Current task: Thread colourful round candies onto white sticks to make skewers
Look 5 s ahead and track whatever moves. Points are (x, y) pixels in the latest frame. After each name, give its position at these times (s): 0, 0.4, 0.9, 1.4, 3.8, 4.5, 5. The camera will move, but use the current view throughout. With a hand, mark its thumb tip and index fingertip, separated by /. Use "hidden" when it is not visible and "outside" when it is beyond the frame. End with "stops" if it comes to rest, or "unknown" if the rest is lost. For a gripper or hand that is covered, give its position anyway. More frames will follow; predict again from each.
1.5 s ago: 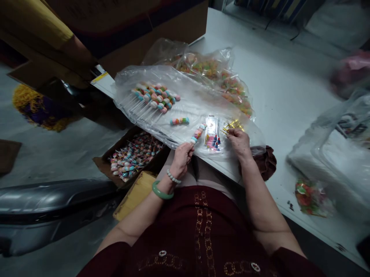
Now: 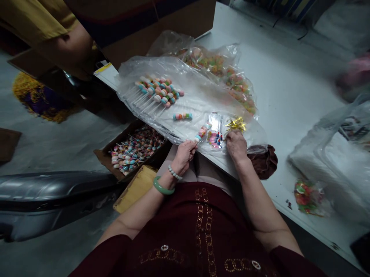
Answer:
wrapped candy skewer: (201, 135) (201, 135) (204, 136) (204, 139) (206, 117) (188, 165) (132, 142)
gold twist tie: hidden (232, 132) (205, 144) (203, 145) hidden (196, 166) (139, 139)
left hand: (198, 141)/(195, 148) (198, 140)/(196, 148) (201, 142)/(198, 149) (204, 142)/(200, 149) (195, 137)/(196, 138) (187, 171)/(190, 167) (133, 142)/(132, 140)
right hand: (229, 137)/(224, 139) (236, 131)/(233, 130) (206, 147)/(206, 144) (209, 146)/(205, 143) (195, 134)/(197, 143) (195, 165)/(195, 166) (198, 143)/(196, 142)

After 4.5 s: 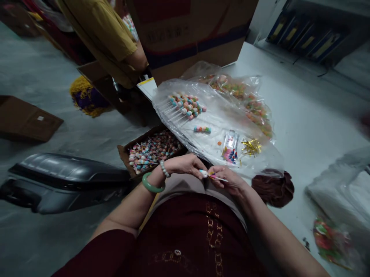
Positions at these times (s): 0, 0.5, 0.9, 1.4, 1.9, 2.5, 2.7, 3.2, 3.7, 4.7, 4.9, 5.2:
wrapped candy skewer: (205, 174) (157, 144) hidden hidden hidden hidden hidden hidden hidden hidden hidden hidden
colourful candy skewer: (202, 130) (202, 130) (202, 130) (208, 127) (221, 141) (224, 145) (227, 147) (215, 154) (213, 155) (282, 162) (299, 180) (276, 181)
pink round candy: hidden hidden hidden hidden hidden hidden (219, 125) (207, 142) (207, 144) (288, 149) (305, 169) (278, 170)
gold twist tie: (213, 176) (163, 142) hidden hidden hidden hidden hidden hidden hidden hidden hidden hidden
left hand: (205, 179)/(206, 176) (158, 144)/(157, 142) (188, 132)/(189, 134) (202, 139)/(203, 141) (206, 130)/(207, 133) (210, 107)/(211, 110) (221, 124)/(221, 124) (211, 141)/(210, 140) (210, 144)/(211, 142) (243, 175)/(243, 168) (266, 201)/(270, 194) (261, 191)/(262, 192)
right hand: (211, 175)/(210, 176) (214, 156)/(212, 154) (223, 155)/(219, 154) (213, 149)/(209, 150) (222, 148)/(221, 153) (230, 152)/(226, 155) (232, 155)/(229, 156) (225, 166)/(221, 164) (221, 168)/(217, 165) (275, 174)/(275, 176) (285, 187)/(287, 191) (271, 188)/(271, 191)

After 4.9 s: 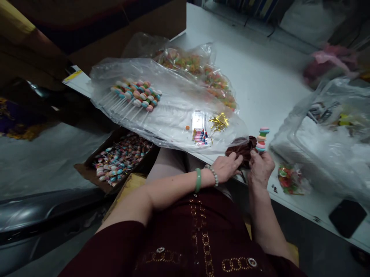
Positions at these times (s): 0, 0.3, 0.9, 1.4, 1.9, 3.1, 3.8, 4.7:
colourful candy skewer: (262, 141) (247, 147) (240, 145) (240, 147) hidden (253, 143) (204, 128) (202, 129)
clear printed candy wrapper: hidden hidden hidden hidden hidden (198, 123) (195, 133) (188, 128)
pink round candy: (264, 129) (246, 137) (239, 135) (238, 137) hidden (259, 132) (197, 119) (199, 117)
left hand: (239, 169)/(242, 161) (234, 161)/(236, 161) (232, 162)/(233, 162) (233, 160)/(231, 161) (189, 128)/(189, 129) (194, 129)/(188, 131) (205, 153)/(207, 149) (182, 128)/(187, 134)
right hand: (251, 151)/(254, 153) (243, 155)/(243, 158) (238, 159)/(236, 154) (239, 158)/(241, 163) unknown

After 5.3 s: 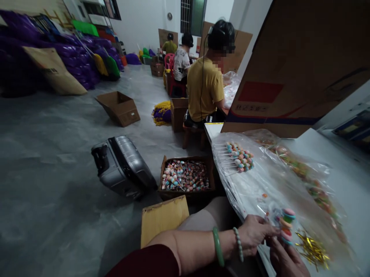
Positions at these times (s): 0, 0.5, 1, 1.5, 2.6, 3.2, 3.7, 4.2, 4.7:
colourful candy skewer: (287, 228) (287, 221) (287, 241) (280, 236) (274, 241) (272, 240) (273, 242) (273, 241) (271, 240)
clear printed candy wrapper: (272, 215) (271, 212) (256, 199) (266, 208) (276, 213) (273, 215) (275, 216) (274, 217) (270, 219)
pink round candy: (288, 212) (288, 206) (281, 221) (271, 216) hidden hidden hidden hidden hidden
left hand: (286, 232)/(276, 234) (277, 225)/(273, 231) (254, 194)/(254, 197) (267, 201)/(265, 203) (282, 226)/(277, 232) (278, 224)/(272, 230) (279, 227)/(273, 234) (280, 227)/(275, 232) (276, 221)/(273, 219)
right hand: (271, 242)/(273, 239) (271, 232)/(273, 236) (297, 268)/(289, 260) (293, 272)/(286, 258) (274, 260)/(274, 265) (274, 258)/(269, 255) (270, 255)/(274, 259) (273, 252)/(271, 248) (273, 254)/(273, 260)

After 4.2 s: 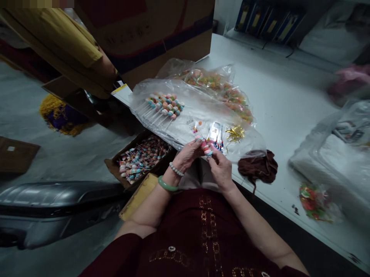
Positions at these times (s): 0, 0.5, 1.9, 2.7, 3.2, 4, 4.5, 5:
colourful candy skewer: (208, 151) (206, 151) (203, 146) (200, 139) (200, 137) (200, 136) (201, 138) (198, 141)
left hand: (203, 139)/(205, 144) (199, 138)/(201, 137) (205, 141)/(206, 143) (206, 142)/(206, 145) (206, 142)/(206, 145) (207, 144)/(206, 150) (214, 147)/(213, 152) unknown

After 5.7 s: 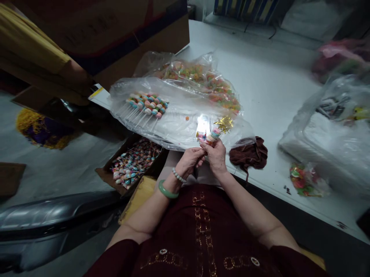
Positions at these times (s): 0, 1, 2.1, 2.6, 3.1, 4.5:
colourful candy skewer: (213, 138) (201, 131) (202, 138) (201, 137) (211, 138) hidden
clear printed candy wrapper: (213, 138) (201, 130) (203, 136) (201, 135) (212, 137) hidden
gold twist tie: hidden (226, 129) (200, 146) (200, 147) (201, 149) hidden
left hand: (209, 149)/(204, 157) (199, 142)/(196, 148) (201, 145)/(197, 152) (200, 144)/(199, 151) (205, 147)/(200, 154) (188, 138)/(201, 148)
right hand: (201, 144)/(204, 141) (227, 130)/(223, 131) (201, 146)/(197, 148) (202, 149)/(201, 151) (202, 152)/(201, 147) unknown

